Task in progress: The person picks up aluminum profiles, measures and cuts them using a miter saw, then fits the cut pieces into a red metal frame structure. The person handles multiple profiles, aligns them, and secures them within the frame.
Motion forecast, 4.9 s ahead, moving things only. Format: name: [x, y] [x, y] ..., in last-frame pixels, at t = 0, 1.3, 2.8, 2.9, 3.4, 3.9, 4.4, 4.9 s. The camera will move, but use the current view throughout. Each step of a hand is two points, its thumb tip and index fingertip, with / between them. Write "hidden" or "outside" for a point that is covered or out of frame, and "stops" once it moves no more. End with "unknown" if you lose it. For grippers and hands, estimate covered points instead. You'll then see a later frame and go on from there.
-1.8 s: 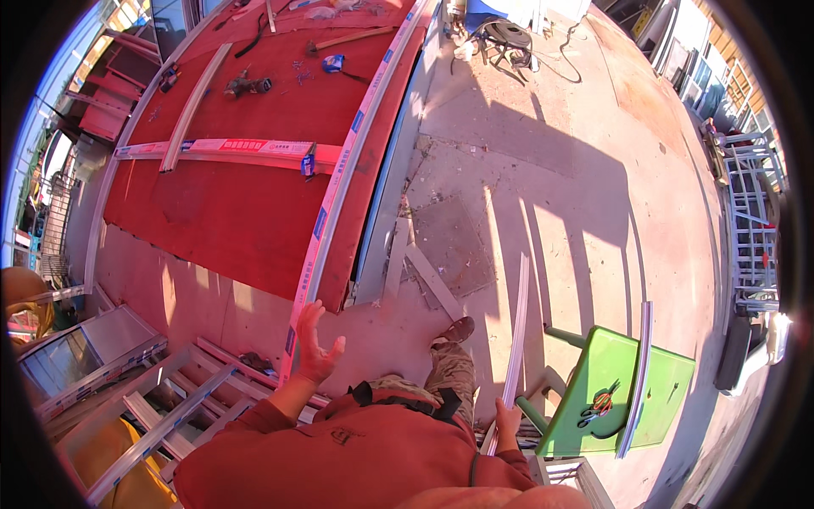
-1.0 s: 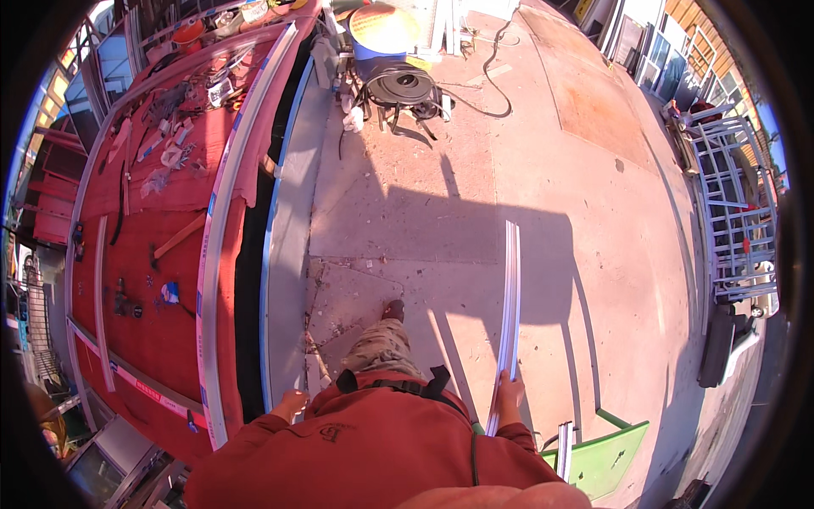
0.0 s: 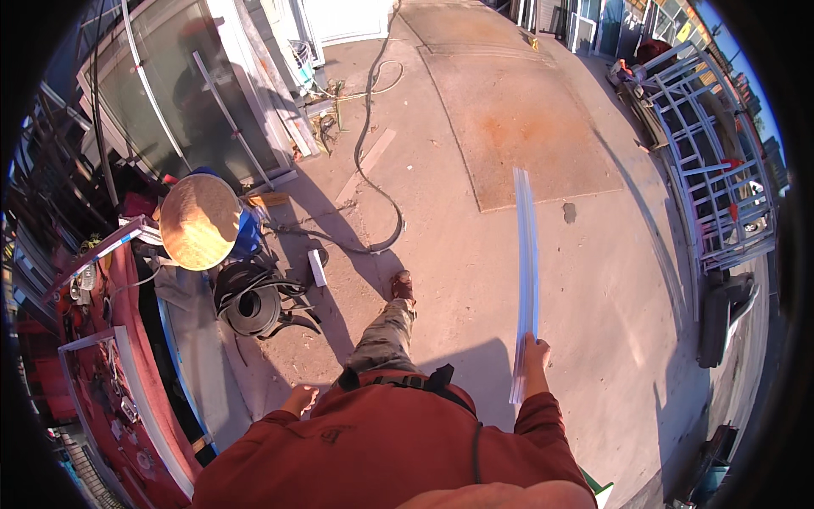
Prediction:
short silver aluminum profile: [528, 286] [526, 63] outside outside outside outside outside outside
left hand: [317, 388]/[316, 394] [393, 50]/[395, 56] outside outside outside outside outside outside
right hand: [528, 336]/[532, 345] [533, 71]/[538, 80] outside outside outside outside outside outside

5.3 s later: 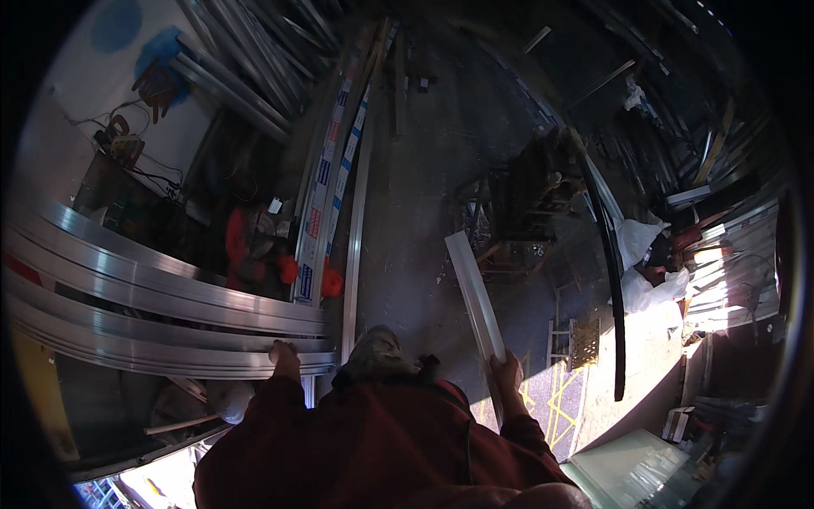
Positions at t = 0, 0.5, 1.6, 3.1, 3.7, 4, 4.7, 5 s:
short silver aluminum profile: [487, 331] [479, 217] [497, 85] outside [432, 10] [427, 18] stops
left hand: [277, 337]/[282, 337] [321, 199]/[324, 201] [381, 60]/[383, 62] outside [422, 13]/[424, 10] [416, 19]/[417, 18] stops
right hand: [493, 357]/[502, 356] [487, 237]/[492, 249] [500, 84]/[504, 92] outside outside outside [392, 1]/[393, 2] [393, 3]/[392, 4]

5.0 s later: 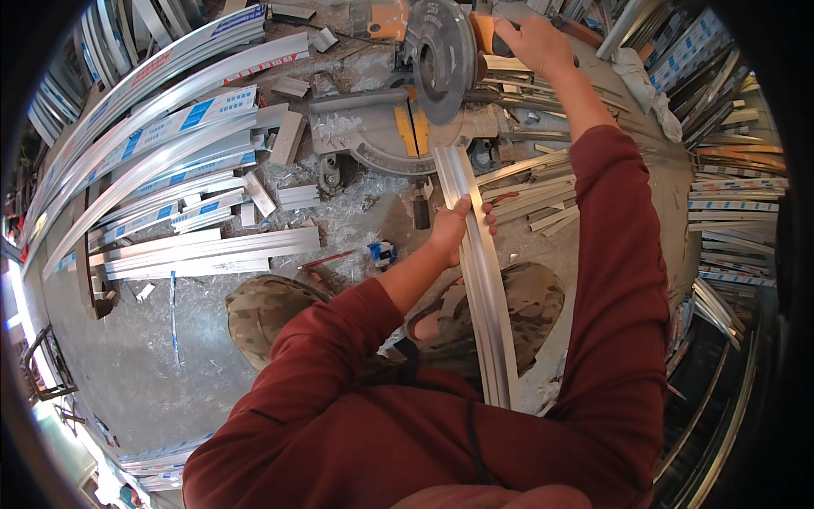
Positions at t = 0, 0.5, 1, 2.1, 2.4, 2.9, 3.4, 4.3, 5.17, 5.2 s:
right hand: [494, 26]/[514, 37] [496, 32]/[519, 49] [495, 40]/[516, 53] [496, 41]/[517, 56] stops

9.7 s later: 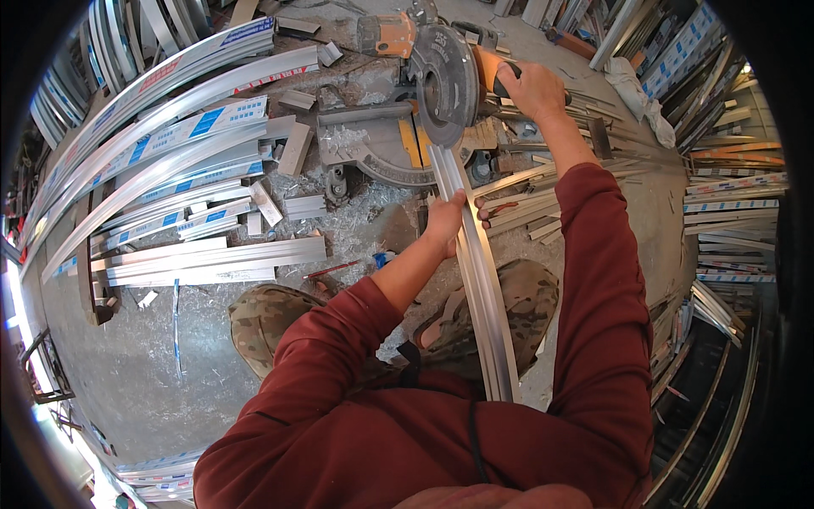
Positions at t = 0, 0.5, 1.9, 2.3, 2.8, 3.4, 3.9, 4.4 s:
short silver aluminum profile: [478, 270] [478, 270] [495, 251] [462, 270] [473, 272] [476, 281] stops
orange and gray miter saw: [446, 81] [447, 81] [443, 43] [443, 43] [442, 58] [444, 75] stops
left hand: [461, 190]/[473, 199] [460, 190]/[477, 201] [370, 199]/[401, 181] [386, 183]/[420, 186] [438, 196]/[471, 206] [448, 196]/[474, 207] [448, 186]/[483, 203] [450, 185]/[485, 203]
right hand: [499, 66]/[515, 78] [500, 61]/[515, 71] [605, 326]/[586, 324] [570, 56]/[573, 46] [482, 15]/[506, 18] [493, 51]/[515, 67] [491, 59]/[515, 74] [492, 62]/[516, 79]

